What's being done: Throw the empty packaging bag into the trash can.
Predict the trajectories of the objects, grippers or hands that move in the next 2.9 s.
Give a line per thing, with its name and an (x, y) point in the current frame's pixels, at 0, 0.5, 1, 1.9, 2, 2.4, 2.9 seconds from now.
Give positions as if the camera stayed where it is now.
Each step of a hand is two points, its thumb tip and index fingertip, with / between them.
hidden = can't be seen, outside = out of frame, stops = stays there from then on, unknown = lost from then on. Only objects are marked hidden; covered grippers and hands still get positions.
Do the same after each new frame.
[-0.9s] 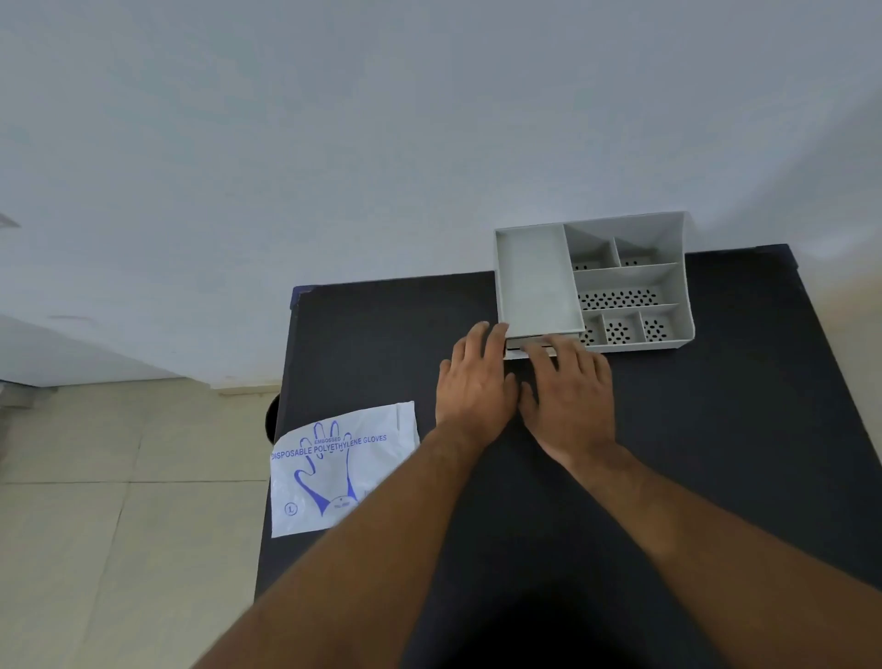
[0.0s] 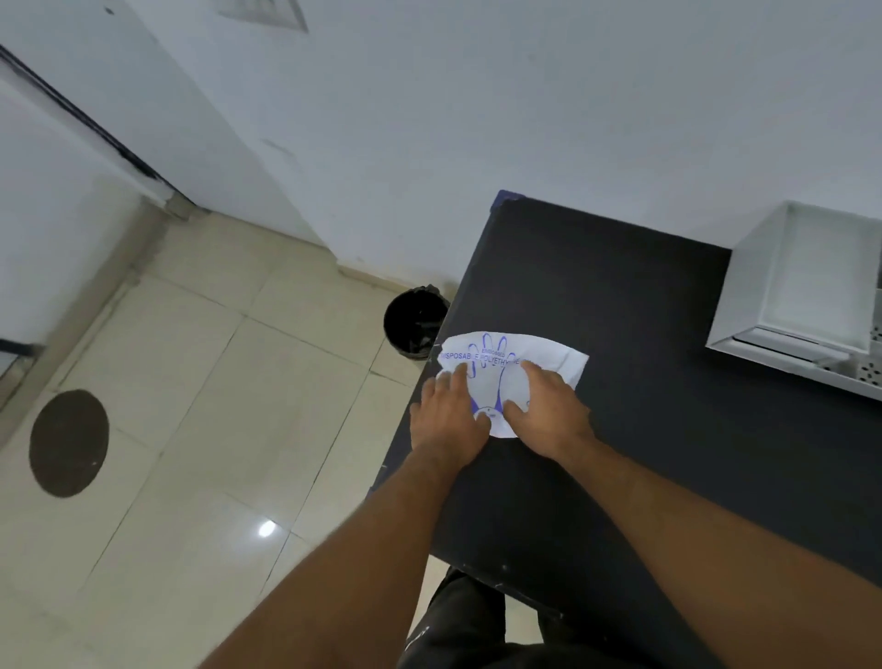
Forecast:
white disposable glove packaging bag: (504, 378) (489, 351) (446, 356) (430, 346) (408, 328) (285, 274) (296, 271)
left hand: (483, 412)/(461, 364) (500, 370)/(464, 341) (462, 358)/(463, 349) (436, 350)/(453, 340) (415, 331)/(433, 322) (316, 281)/(317, 269) (319, 282)/(327, 287)
right hand: (506, 403)/(524, 361) (502, 369)/(485, 340) (458, 386)/(450, 384) (454, 340)/(435, 327) (432, 322)/(415, 311) (304, 291)/(325, 253) (328, 286)/(321, 286)

